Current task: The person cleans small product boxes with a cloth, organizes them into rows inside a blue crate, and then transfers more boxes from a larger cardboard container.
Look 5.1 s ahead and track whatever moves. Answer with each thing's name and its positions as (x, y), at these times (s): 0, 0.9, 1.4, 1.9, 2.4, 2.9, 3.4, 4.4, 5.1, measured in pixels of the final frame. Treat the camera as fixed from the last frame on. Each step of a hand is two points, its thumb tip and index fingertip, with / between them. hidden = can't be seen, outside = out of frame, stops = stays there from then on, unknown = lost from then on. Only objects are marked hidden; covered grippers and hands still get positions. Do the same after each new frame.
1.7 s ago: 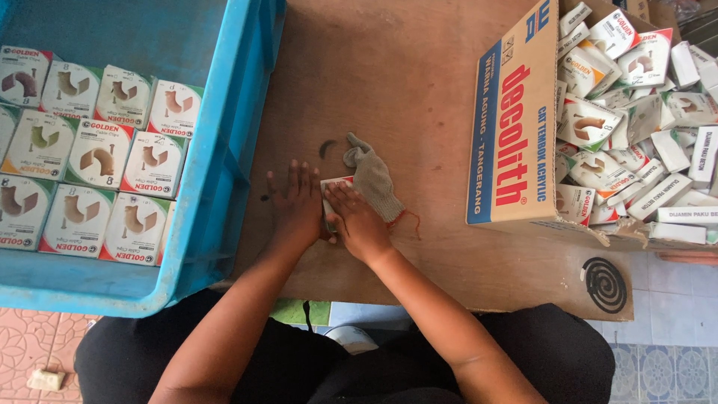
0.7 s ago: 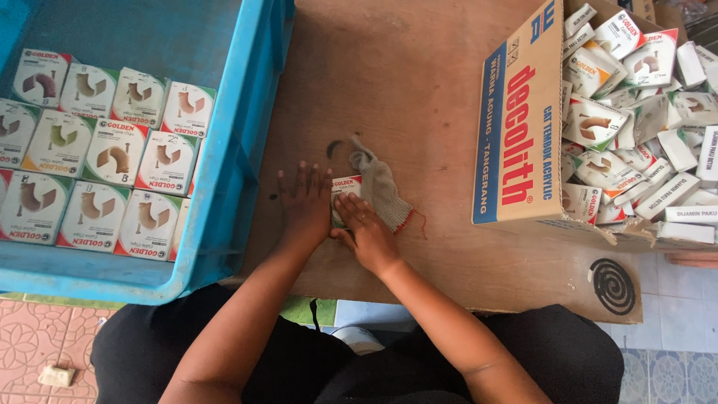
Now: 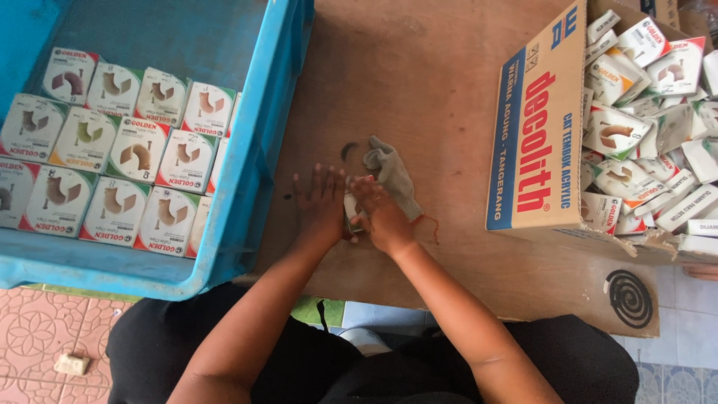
small white Golden cable clip box: (359, 205) (358, 204) (361, 203) (365, 203) (365, 205) (366, 205) (367, 207) (371, 211) (410, 223)
grey knit glove cloth: (394, 180) (391, 191) (392, 185) (393, 171) (395, 165) stops
left hand: (355, 235)/(341, 172) (351, 229)/(343, 172) (349, 235)/(342, 174) (357, 240)/(349, 176) (354, 237)/(351, 178) (351, 238)/(355, 179) (358, 239)/(354, 181) (360, 242)/(367, 188) (392, 266)/(404, 195)
right hand: (347, 220)/(351, 184) (342, 244)/(346, 209) (344, 232)/(350, 199) (372, 200)/(379, 174) (355, 220)/(357, 174) (373, 239)/(361, 180) (371, 237)/(362, 186) (377, 244)/(371, 192) (421, 263)/(415, 196)

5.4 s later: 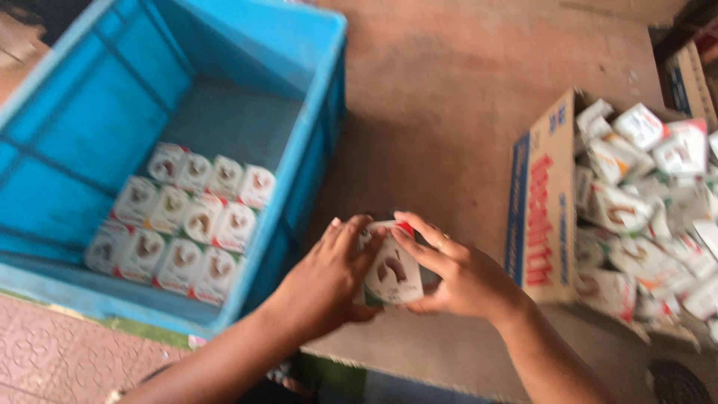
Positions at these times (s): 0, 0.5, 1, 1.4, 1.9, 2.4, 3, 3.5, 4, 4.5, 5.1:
small white Golden cable clip box: (392, 265) (285, 168) (233, 125) (269, 135) (292, 198) (297, 202) (291, 201) (297, 206) (295, 205) (295, 205) hidden
left hand: (377, 315)/(382, 229) (269, 219)/(273, 123) (223, 155)/(224, 93) (250, 156)/(260, 108) (269, 203)/(286, 164) (265, 206)/(287, 174) (267, 205)/(290, 179) (265, 205)/(288, 167) (237, 176)/(257, 140) (232, 190)/(230, 126) (428, 345)/(439, 269)
right hand: (405, 303)/(395, 233) (293, 211)/(282, 127) (240, 152)/(229, 92) (282, 158)/(279, 106) (309, 203)/(309, 172) (323, 198)/(317, 198) (309, 197)/(307, 189) (306, 227)/(322, 205) (242, 184)/(277, 165) (220, 187)/(237, 140) (438, 349)/(431, 267)

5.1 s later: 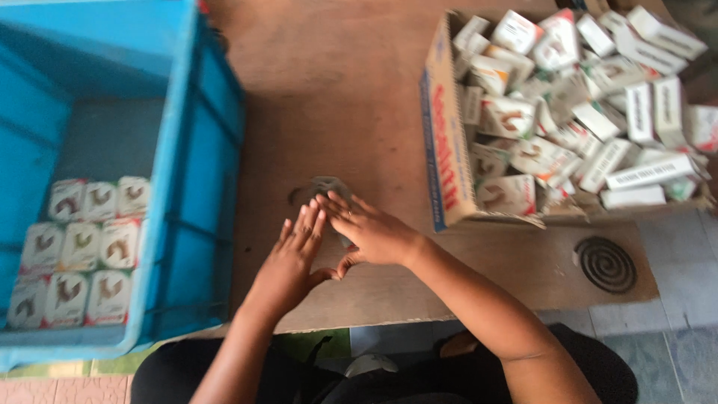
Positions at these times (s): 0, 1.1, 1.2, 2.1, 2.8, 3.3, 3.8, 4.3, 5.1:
small white Golden cable clip box: (507, 118) (507, 118) (507, 118) (507, 118) (520, 106) (527, 101) (492, 129) (393, 203) (324, 246)
left hand: (338, 282)/(325, 212) (508, 150)/(545, 82) (508, 144)/(545, 78) (504, 133)/(528, 69) (507, 128)/(527, 72) (502, 130)/(531, 67) (475, 159)/(491, 99) (380, 229)/(388, 187) (320, 265)/(318, 234)
right hand: (337, 281)/(320, 212) (528, 149)/(541, 81) (526, 147)/(537, 85) (528, 137)/(525, 76) (518, 126)/(534, 75) (531, 119)/(546, 61) (489, 147)/(508, 99) (397, 222)/(394, 182) (329, 265)/(318, 232)

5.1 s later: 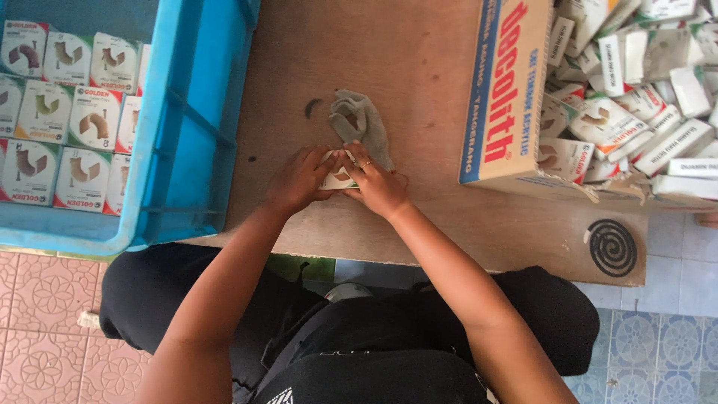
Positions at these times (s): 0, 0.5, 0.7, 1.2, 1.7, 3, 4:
grey knit glove cloth: (361, 127) (361, 127) (358, 112) (362, 114) (365, 135) stops
left hand: (333, 190)/(337, 156) (326, 185)/(326, 151) (324, 185)/(325, 152) (324, 186)/(325, 149) (326, 186)/(319, 143) (313, 181)/(310, 144) (317, 181)/(319, 143)
right hand: (343, 192)/(340, 153) (344, 150)/(345, 128) (343, 133)/(343, 124) (354, 136)/(354, 132) (330, 201)/(335, 164) (318, 207)/(333, 153) (323, 209)/(335, 161)

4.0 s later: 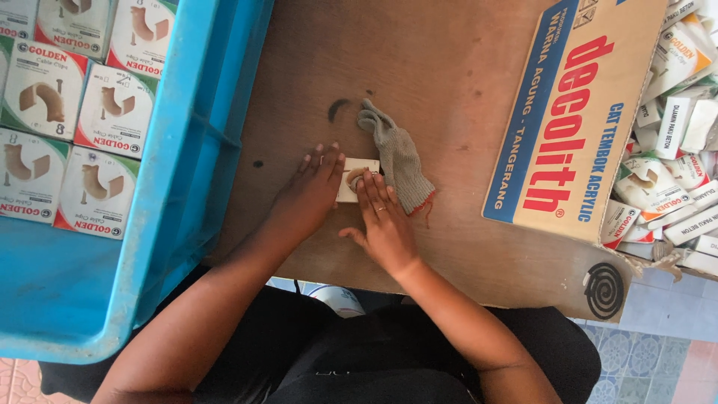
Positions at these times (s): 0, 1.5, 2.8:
grey knit glove cloth: (397, 157) (396, 155) (391, 139)
left hand: (333, 201)/(341, 158) (334, 198)/(348, 134) (347, 200)/(346, 152)
right hand: (337, 235)/(358, 183) (320, 211)/(343, 160) (340, 205)/(353, 155)

